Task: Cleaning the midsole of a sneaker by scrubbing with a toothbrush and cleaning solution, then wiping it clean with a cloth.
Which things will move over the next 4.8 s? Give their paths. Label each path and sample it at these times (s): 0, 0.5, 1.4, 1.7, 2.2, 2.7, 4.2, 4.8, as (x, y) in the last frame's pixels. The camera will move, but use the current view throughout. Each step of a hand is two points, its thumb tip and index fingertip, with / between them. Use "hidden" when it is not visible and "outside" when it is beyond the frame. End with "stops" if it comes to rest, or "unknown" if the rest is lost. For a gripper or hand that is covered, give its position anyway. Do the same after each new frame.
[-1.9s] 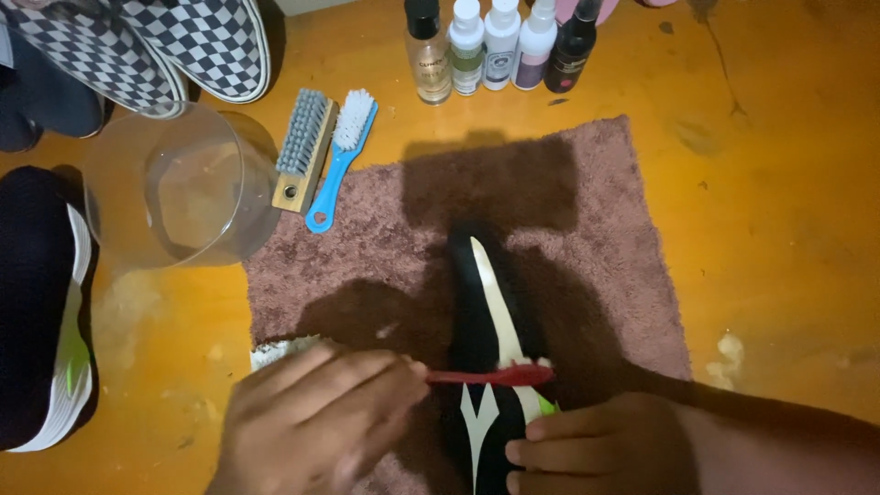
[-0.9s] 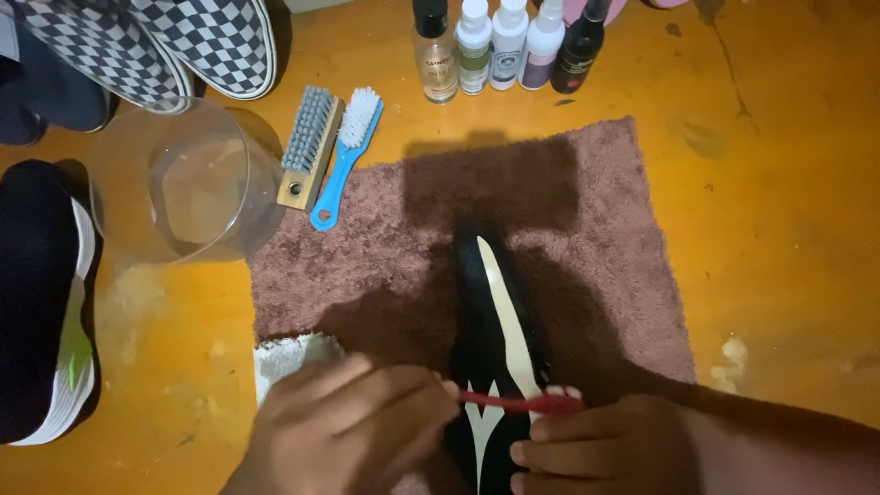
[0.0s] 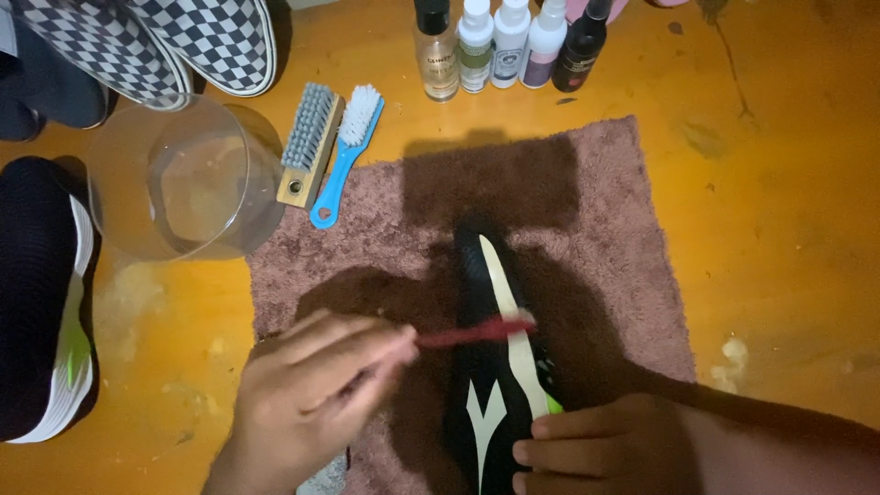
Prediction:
red toothbrush: (430, 340) (429, 359) (450, 382) (461, 386) (427, 341) (450, 368) (428, 332) (414, 314)
left hand: (399, 349)/(410, 336) (405, 372)/(414, 353) (429, 392)/(429, 374) (439, 391)/(438, 386) (401, 347)/(402, 343) (433, 382)/(431, 365) (411, 348)/(415, 330) (399, 326)/(406, 310)

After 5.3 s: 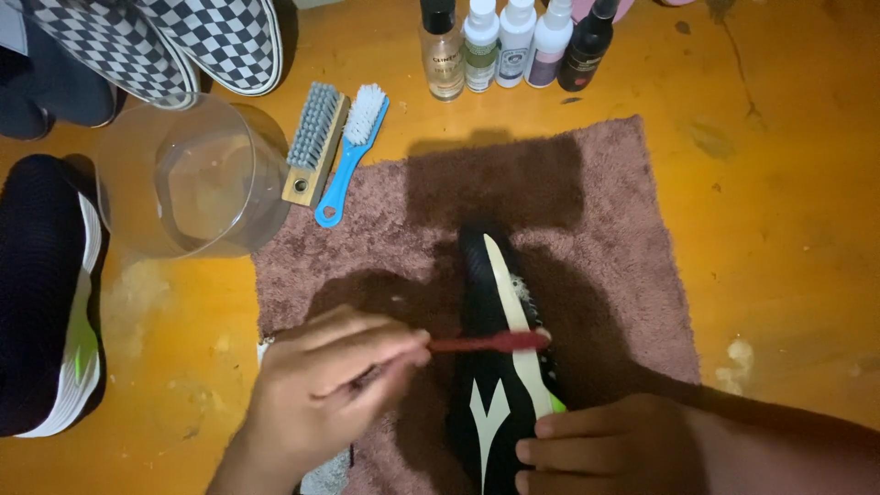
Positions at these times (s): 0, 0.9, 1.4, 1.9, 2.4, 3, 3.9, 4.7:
red toothbrush: (440, 345) (427, 324) (416, 324) (434, 367) (357, 268) stops
small white cloth: (325, 469) (325, 469) (325, 469) (325, 469) (325, 469) (325, 469) (366, 491) (592, 389)
black sneaker with white and green midsole: (513, 401) (513, 401) (513, 402) (513, 402) (514, 402) (515, 413) (531, 433) (532, 420)
left hand: (417, 360)/(426, 339) (410, 341)/(415, 322) (405, 340)/(407, 324) (413, 384)/(422, 362) (338, 283)/(346, 267) (268, 395)/(260, 368) (342, 404)/(329, 360) (492, 346)/(524, 279)
right hand: outside/(527, 488) (555, 487)/(526, 486) (554, 492)/(530, 491) (563, 492)/(525, 486) outside outside outside outside

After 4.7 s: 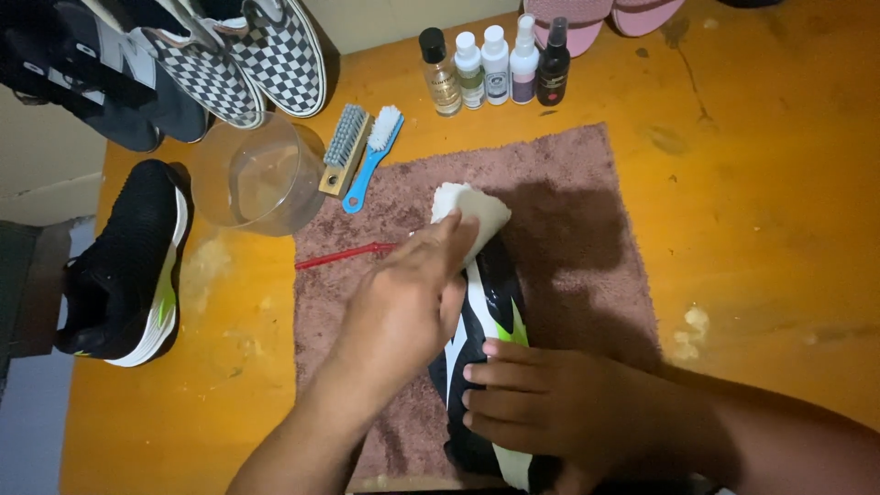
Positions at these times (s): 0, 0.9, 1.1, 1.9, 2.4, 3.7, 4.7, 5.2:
small white cloth: (461, 231) (474, 310) (483, 353) (459, 277) (336, 337) (225, 340) (332, 338) (344, 333)
left hand: (452, 275)/(474, 223) (477, 401)/(502, 330) (436, 390)/(508, 341) (436, 342)/(482, 291) (323, 332)/(331, 306) (169, 381)/(170, 379) (381, 383)/(375, 362) (339, 379)/(349, 370)
right hand: outside/(470, 422) outside/(498, 434) outside/(472, 425) (526, 476)/(468, 424) (532, 459)/(472, 434) (537, 469)/(479, 419) (533, 485)/(477, 417) (534, 489)/(476, 418)

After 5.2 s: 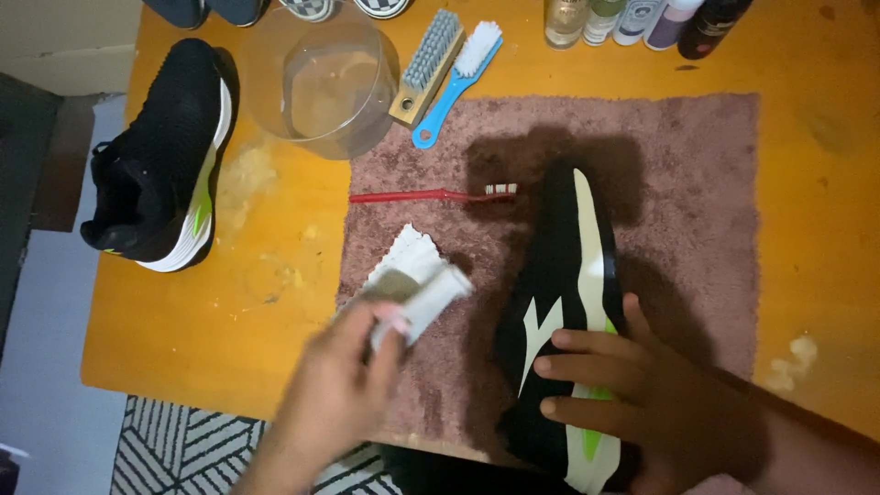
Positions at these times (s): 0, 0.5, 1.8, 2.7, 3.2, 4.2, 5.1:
red toothbrush: (433, 195) (433, 195) (323, 141) (274, 104) (259, 137) (491, 252) (512, 268)
small white cloth: (408, 289) (413, 275) (457, 213) stops
black sneaker with white and green midsole: (567, 327) (565, 328) (571, 335) (577, 328) (584, 330) (594, 322) (590, 310)
left hand: (397, 338)/(406, 329) (425, 322)/(406, 253) (303, 155)/(314, 141) (250, 102)/(262, 107) (236, 156)/(236, 142) (477, 250)/(471, 239) (490, 265)/(490, 249)
right hand: outside/(550, 415) (598, 489)/(545, 417) (644, 346)/(617, 321) (617, 411)/(631, 251) (621, 410)/(629, 242) (645, 256)/(604, 182) (635, 269)/(607, 175)

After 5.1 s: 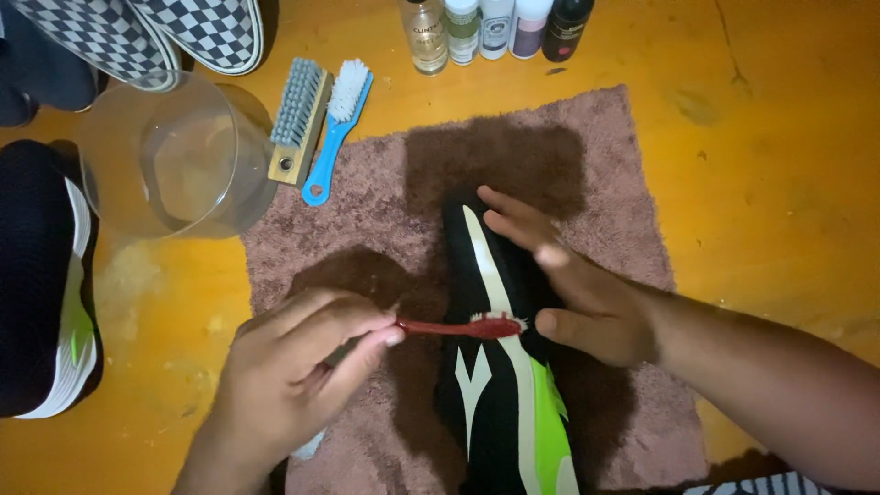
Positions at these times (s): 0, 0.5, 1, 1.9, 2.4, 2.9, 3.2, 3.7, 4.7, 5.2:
red toothbrush: (426, 327) (448, 377) (441, 366) (449, 381) (443, 362) (457, 395) (458, 391) (460, 386) (448, 357) (449, 357)
left hand: (396, 339)/(391, 322) (421, 387)/(417, 367) (407, 377)/(412, 366) (421, 394)/(416, 378) (420, 379)/(412, 353) (426, 404)/(431, 389) (424, 401)/(426, 383) (434, 394)/(423, 384) (413, 372)/(412, 360) (418, 380)/(416, 356)

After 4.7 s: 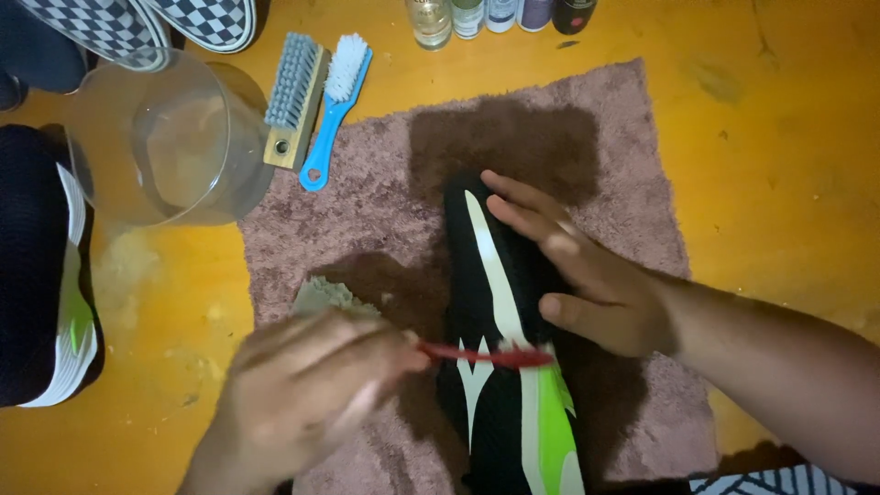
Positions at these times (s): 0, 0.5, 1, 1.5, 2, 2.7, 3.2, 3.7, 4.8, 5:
red toothbrush: (451, 352) (452, 352) (439, 340) (451, 353) (422, 317) (428, 327) (423, 340) (423, 343) (456, 381) (440, 369)
left hand: (414, 367)/(413, 355) (419, 375)/(417, 351) (398, 354)/(398, 343) (423, 367)/(417, 343) (390, 331)/(381, 310) (397, 344)/(393, 329) (387, 350)/(390, 340) (388, 359)/(391, 344) (432, 392)/(420, 376) (414, 388)/(407, 365)

